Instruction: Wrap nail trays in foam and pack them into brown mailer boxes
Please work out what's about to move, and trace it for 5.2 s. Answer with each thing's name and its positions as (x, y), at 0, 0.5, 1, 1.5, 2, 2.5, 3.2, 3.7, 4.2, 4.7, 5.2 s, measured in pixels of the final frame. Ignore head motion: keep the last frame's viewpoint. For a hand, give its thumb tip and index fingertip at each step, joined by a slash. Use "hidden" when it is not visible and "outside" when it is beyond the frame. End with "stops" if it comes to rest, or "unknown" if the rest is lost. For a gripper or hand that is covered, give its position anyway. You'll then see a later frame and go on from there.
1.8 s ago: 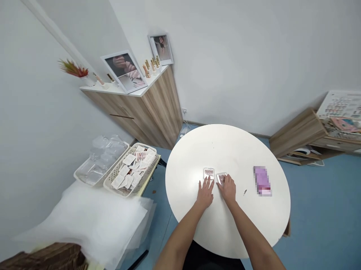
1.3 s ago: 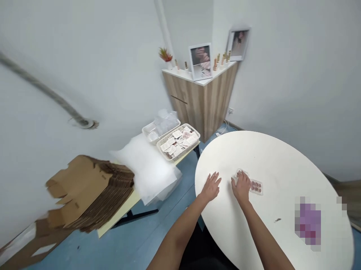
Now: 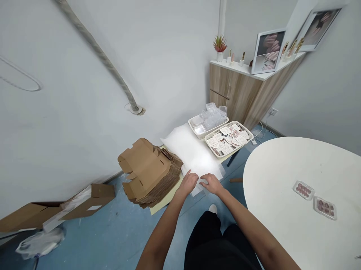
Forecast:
clear nail tray: (303, 191) (303, 191) (303, 191) (303, 191) (303, 191) (303, 191) (302, 185) (312, 194) (291, 210) (288, 213) (288, 213)
white foam sheet: (192, 154) (194, 156) (195, 156) (197, 157) (287, 189) (293, 216) (288, 206) (287, 211) (287, 198) (295, 198) (296, 206)
left hand: (196, 179)/(199, 181) (203, 164)/(206, 163) (204, 167)/(208, 168) (209, 166)/(211, 168) (292, 214)/(306, 212) (305, 252)/(312, 233) (292, 225)/(288, 207) (292, 221)/(292, 198) (283, 202)/(296, 192) (287, 231)/(294, 221) (278, 223)/(283, 226)
right hand: (201, 181)/(200, 179) (222, 172)/(219, 173) (226, 181)/(225, 172) (217, 185)/(220, 164) (327, 239)/(316, 213) (323, 263)/(317, 241) (302, 193)/(309, 181) (316, 200)/(320, 187) (301, 220)/(297, 202) (309, 239)/(305, 227) (319, 249)/(310, 242)

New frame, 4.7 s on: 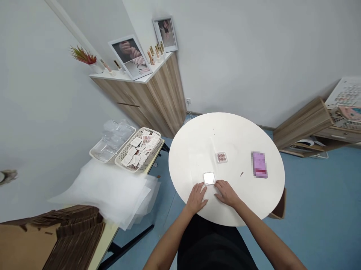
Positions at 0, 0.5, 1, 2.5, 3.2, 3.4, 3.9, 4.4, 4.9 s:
white foam sheet: (203, 169) (206, 174) (204, 174) (202, 177) (202, 177) (203, 178) (197, 177) (197, 178) (202, 172)
left hand: (206, 198)/(207, 187) (199, 197)/(202, 197) (206, 193)/(211, 186) (199, 181)/(200, 178) (206, 194)/(208, 182) (207, 196)/(208, 183) (199, 195)/(203, 184) (193, 187)/(193, 188) (205, 190)/(206, 180)
right hand: (217, 192)/(214, 186) (224, 194)/(220, 193) (220, 181)/(218, 179) (209, 178)/(207, 175) (216, 181)/(219, 181) (215, 183)/(216, 185) (210, 194)/(202, 185) (211, 194)/(204, 184) (211, 193)/(206, 181)

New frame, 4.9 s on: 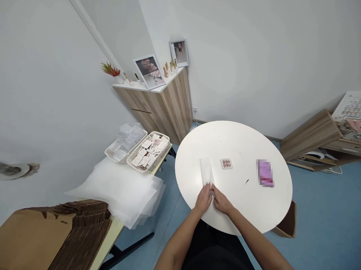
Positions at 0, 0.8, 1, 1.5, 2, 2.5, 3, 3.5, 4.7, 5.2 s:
white foam sheet: (207, 175) (206, 173) (206, 170) (205, 169) (203, 166) (202, 164) (204, 153) stops
white foam sheet: (116, 189) (116, 189) (116, 189) (116, 189) (116, 189) (116, 189) (116, 189) (116, 189) (149, 182) (203, 178)
left hand: (210, 194)/(211, 184) (206, 191)/(212, 183) (204, 181)/(209, 175) (201, 173)/(204, 170) (200, 171)/(201, 163) (207, 176)/(208, 166) (208, 163)/(209, 155) (167, 193)/(168, 186) (149, 190)/(154, 187) (203, 184)/(210, 182)
right hand: (216, 198)/(211, 185) (216, 189)/(209, 182) (212, 180)/(209, 177) (208, 177)/(205, 172) (208, 165)/(205, 164) (207, 162)/(204, 159) (224, 173)/(220, 167) (185, 179)/(180, 177) (176, 179)/(171, 180) (235, 188)/(228, 182)

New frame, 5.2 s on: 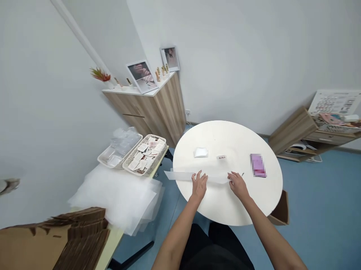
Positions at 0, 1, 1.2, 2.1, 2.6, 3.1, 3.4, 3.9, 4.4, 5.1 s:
clear nail tray: (222, 159) (223, 158) (222, 157) (222, 175) (226, 177) (226, 177) (239, 183) (230, 178) (228, 178) (227, 182)
white foam sheet: (202, 175) (207, 180) (207, 180) (211, 177) (214, 178) (213, 180) (225, 178) (224, 166) (228, 166) (228, 171)
left hand: (203, 180)/(209, 178) (218, 196)/(216, 183) (208, 188)/(207, 179) (188, 168)/(190, 168) (204, 169)/(206, 161) (224, 196)/(218, 180) (234, 196)/(231, 179) (227, 185)/(227, 171) (228, 186)/(224, 173) (228, 195)/(228, 178)
right hand: (233, 181)/(226, 176) (222, 163)/(225, 156) (220, 162)/(222, 155) (224, 184)/(220, 173) (230, 173)/(228, 168) (227, 181)/(232, 179) (240, 186)/(245, 188) (233, 180)/(236, 182) (238, 179)/(240, 183) (238, 202)/(234, 198)

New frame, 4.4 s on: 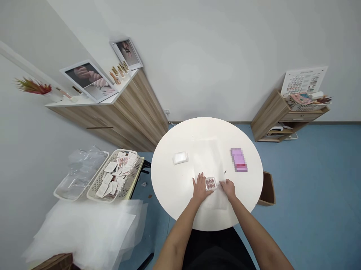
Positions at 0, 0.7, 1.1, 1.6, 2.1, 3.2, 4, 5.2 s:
clear nail tray: (210, 183) (210, 187) (210, 187) (209, 185) (209, 185) (207, 175) hidden hidden
white foam sheet: (210, 169) (210, 175) (210, 176) (210, 178) (209, 180) (207, 173) (206, 166) (208, 172)
left hand: (212, 190)/(206, 177) (213, 201)/(210, 183) (210, 208)/(209, 197) (200, 189)/(203, 186) (210, 201)/(216, 193) (204, 177)/(205, 175) (203, 183)/(207, 170) (203, 177)/(205, 174)
right hand: (221, 181)/(224, 185) (223, 207)/(218, 203) (221, 196)/(218, 195) (217, 200)/(217, 190) (217, 183)/(219, 187) (212, 176)/(209, 174) (216, 179)/(208, 169) (215, 177)/(212, 174)

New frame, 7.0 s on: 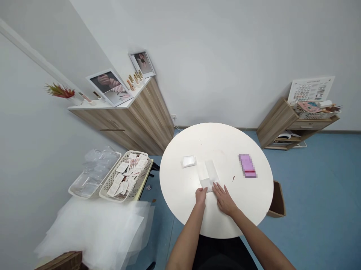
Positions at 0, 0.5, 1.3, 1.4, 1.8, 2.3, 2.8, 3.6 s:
white foam sheet: (208, 175) (213, 172) (214, 170) (214, 172) (213, 167) (211, 164) (203, 158) (187, 190)
right hand: (221, 200)/(212, 188) (221, 198)/(211, 187) (219, 187)/(213, 182) (219, 186)/(214, 183) (215, 173)/(212, 170) (217, 179)/(211, 171) (210, 165)/(206, 160) outside

